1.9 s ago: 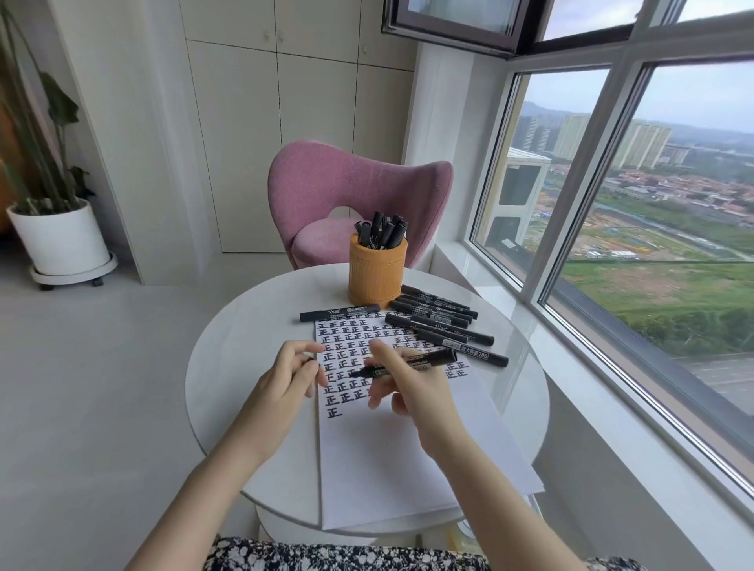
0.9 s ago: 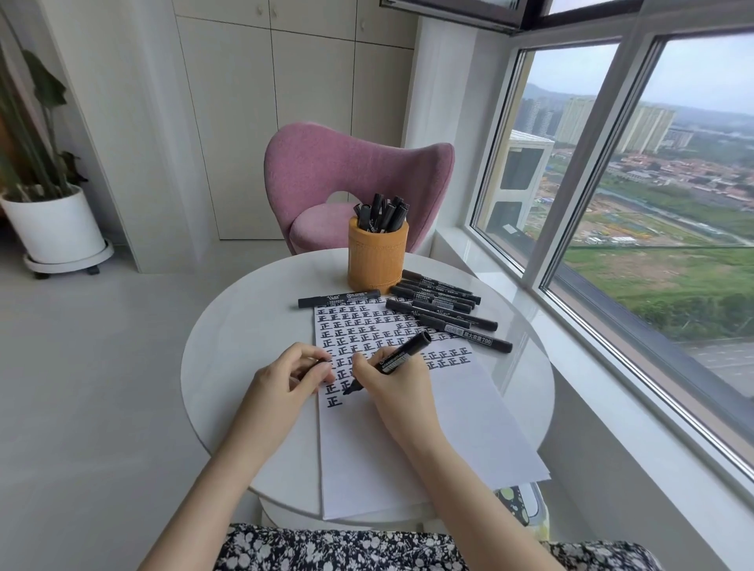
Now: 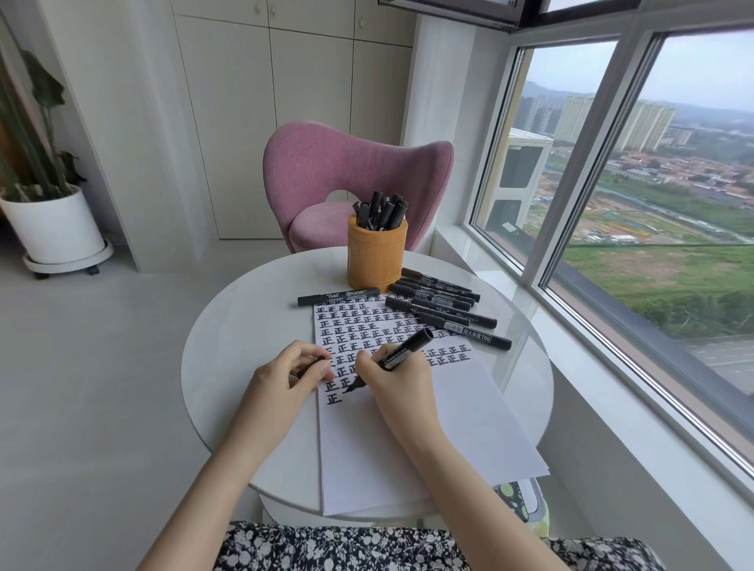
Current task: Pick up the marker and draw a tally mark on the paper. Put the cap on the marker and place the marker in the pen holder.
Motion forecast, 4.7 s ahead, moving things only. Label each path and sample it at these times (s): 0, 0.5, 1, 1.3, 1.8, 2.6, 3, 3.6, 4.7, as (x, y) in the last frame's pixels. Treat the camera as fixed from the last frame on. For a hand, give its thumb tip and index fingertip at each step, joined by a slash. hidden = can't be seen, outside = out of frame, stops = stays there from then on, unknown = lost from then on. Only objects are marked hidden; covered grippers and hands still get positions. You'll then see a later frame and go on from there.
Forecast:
black marker: (390, 360) (390, 362) (391, 362) (390, 362) (388, 363) (390, 363) (397, 360) (419, 335) (353, 291)
left hand: (326, 363)/(329, 359) (325, 364)/(330, 359) (324, 363)/(329, 360) (325, 364)/(328, 361) (326, 364)/(329, 360) (325, 363)/(328, 359) (326, 363)/(329, 361) (339, 357)/(331, 338) (324, 291)/(326, 279)
right hand: (362, 356)/(379, 380) (363, 363)/(378, 381) (364, 361)/(376, 377) (359, 356)/(375, 381) (359, 362)/(373, 379) (361, 365)/(378, 385) (370, 362)/(382, 382) (385, 317)/(425, 346) (387, 315)/(395, 338)

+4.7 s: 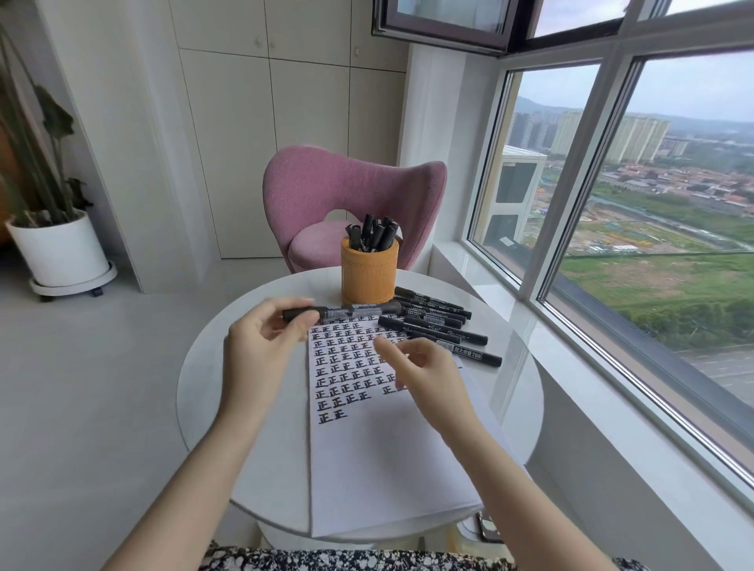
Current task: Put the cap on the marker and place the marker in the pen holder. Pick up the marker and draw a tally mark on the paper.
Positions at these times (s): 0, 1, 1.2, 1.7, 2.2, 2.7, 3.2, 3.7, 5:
black marker: (342, 313) (358, 225) (366, 234) hidden hidden hidden hidden hidden hidden
black marker: (455, 348) (455, 348) (455, 348) (455, 348) (454, 349) (421, 348) (394, 358) (372, 366) (398, 377)
left hand: (314, 314)/(316, 303) (355, 211)/(362, 193) (366, 224)/(372, 206) (362, 248)/(375, 241) (325, 361)/(346, 355) (364, 376)/(371, 329) (377, 368)/(378, 365) (362, 383)/(367, 387) (320, 383)/(328, 378)
right hand: (375, 336)/(384, 358) (389, 364)/(393, 377) (391, 365)/(395, 378) (398, 360)/(399, 376) (478, 354)/(484, 346) (446, 362)/(450, 358) (388, 342)/(404, 391) (360, 350)/(380, 395) (374, 371)/(386, 390)

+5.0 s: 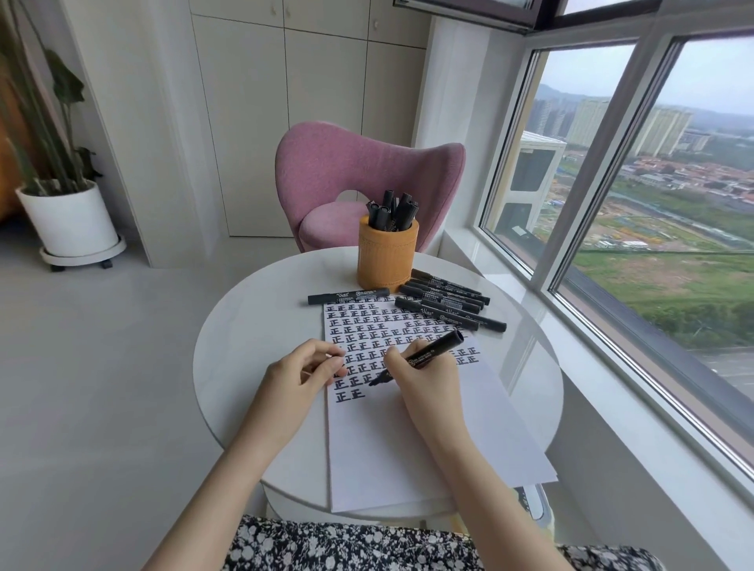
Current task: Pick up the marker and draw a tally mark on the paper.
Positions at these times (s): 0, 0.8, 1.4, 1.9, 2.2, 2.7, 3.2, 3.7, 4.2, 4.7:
black marker: (417, 358) (415, 360) (414, 360) (419, 360) (416, 361) (415, 361) (414, 362) (413, 363) (421, 361) (435, 354)
right hand: (393, 350)/(406, 370) (395, 353)/(408, 370) (392, 354)/(409, 372) (395, 360)/(408, 371) (396, 359)/(408, 371) (393, 353)/(407, 375) (389, 360)/(407, 373) (389, 360)/(405, 373) (397, 359)/(413, 374) (406, 342)/(421, 361)

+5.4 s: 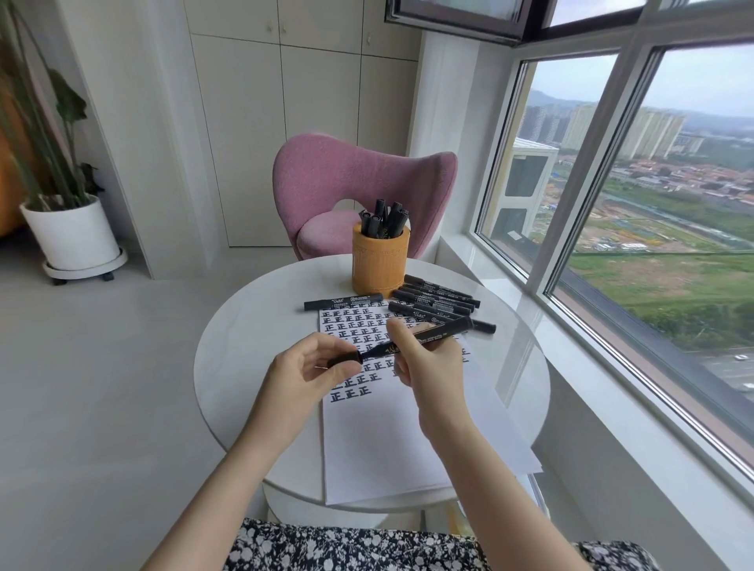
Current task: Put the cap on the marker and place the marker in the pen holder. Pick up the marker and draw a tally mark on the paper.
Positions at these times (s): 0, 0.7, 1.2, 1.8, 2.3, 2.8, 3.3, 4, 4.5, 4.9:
black marker: (415, 339) (400, 331) (360, 218) (375, 213) (376, 221) hidden hidden hidden hidden hidden
black marker: (428, 316) (428, 316) (428, 316) (428, 316) (428, 316) (428, 316) (427, 319) (399, 336) (398, 339) (393, 345)
left hand: (360, 365)/(356, 350) (374, 349)/(368, 339) (338, 212)/(343, 202) (373, 191)/(379, 173) (379, 226)/(376, 197) (373, 304)/(389, 301) (363, 338)/(383, 334) (386, 345)/(379, 328) (388, 349)/(382, 350) (388, 354)/(387, 369)
right hand: (389, 323)/(418, 353) (373, 309)/(401, 349) (436, 330)/(431, 344) (459, 331)/(451, 338) (473, 330)/(465, 330) (448, 318)/(452, 310) (450, 330)/(450, 322) (421, 322)/(417, 330) (396, 315)/(420, 341) (396, 320)/(412, 339)

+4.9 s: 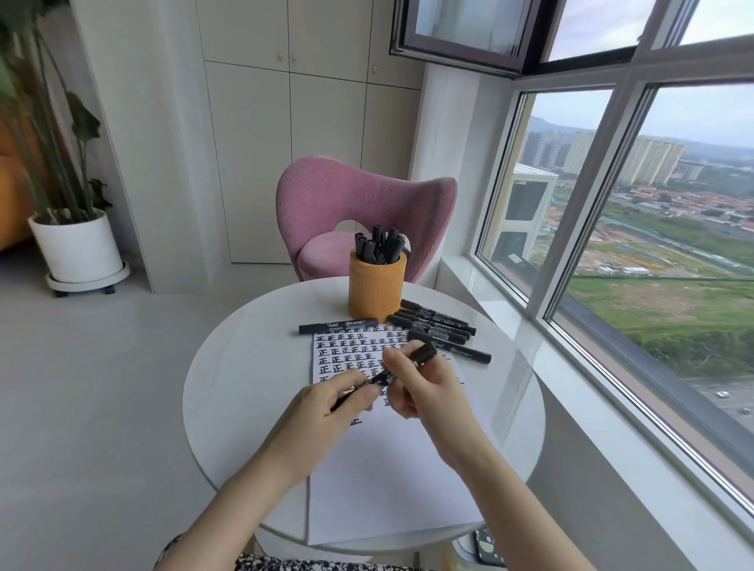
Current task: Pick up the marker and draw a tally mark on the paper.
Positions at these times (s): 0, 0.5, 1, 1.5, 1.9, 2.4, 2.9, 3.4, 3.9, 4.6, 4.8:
black marker: (384, 376) (387, 380) (409, 381) (409, 387) stops
left hand: (378, 385)/(377, 400) (369, 387)/(373, 383) (329, 384)/(327, 378) (331, 388)/(335, 383) (331, 388)/(336, 384) stops
right hand: (387, 350)/(402, 371) (386, 360)/(375, 368) (372, 365)/(397, 395) (386, 382)/(403, 406) (382, 380)/(399, 407) (388, 383)/(401, 400) (385, 386)/(399, 407) stops

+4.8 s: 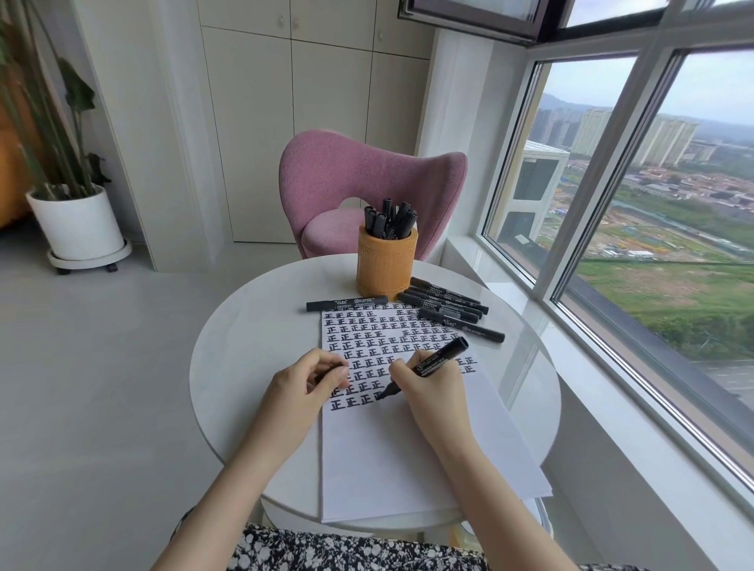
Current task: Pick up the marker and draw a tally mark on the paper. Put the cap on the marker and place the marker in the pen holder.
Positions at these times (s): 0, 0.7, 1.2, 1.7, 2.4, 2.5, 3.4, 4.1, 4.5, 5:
black marker: (423, 369) (422, 368) (429, 367) (441, 356) (433, 344) (418, 350) (372, 295) (378, 200) (383, 199) (390, 213)
left hand: (342, 369)/(347, 367) (343, 369)/(348, 367) (343, 369)/(348, 367) (349, 364)/(354, 353) (376, 367)/(370, 354) (382, 368)/(376, 357) (347, 302)/(351, 293) (365, 189)/(360, 173) (366, 171)/(378, 164) (391, 202)/(391, 189)
right hand: (398, 367)/(413, 380) (398, 369)/(410, 383) (404, 368)/(417, 381) (403, 334)/(416, 356) (407, 325)/(414, 352) (402, 327)/(416, 361) (435, 309)/(434, 326) (492, 337)/(504, 323) stops

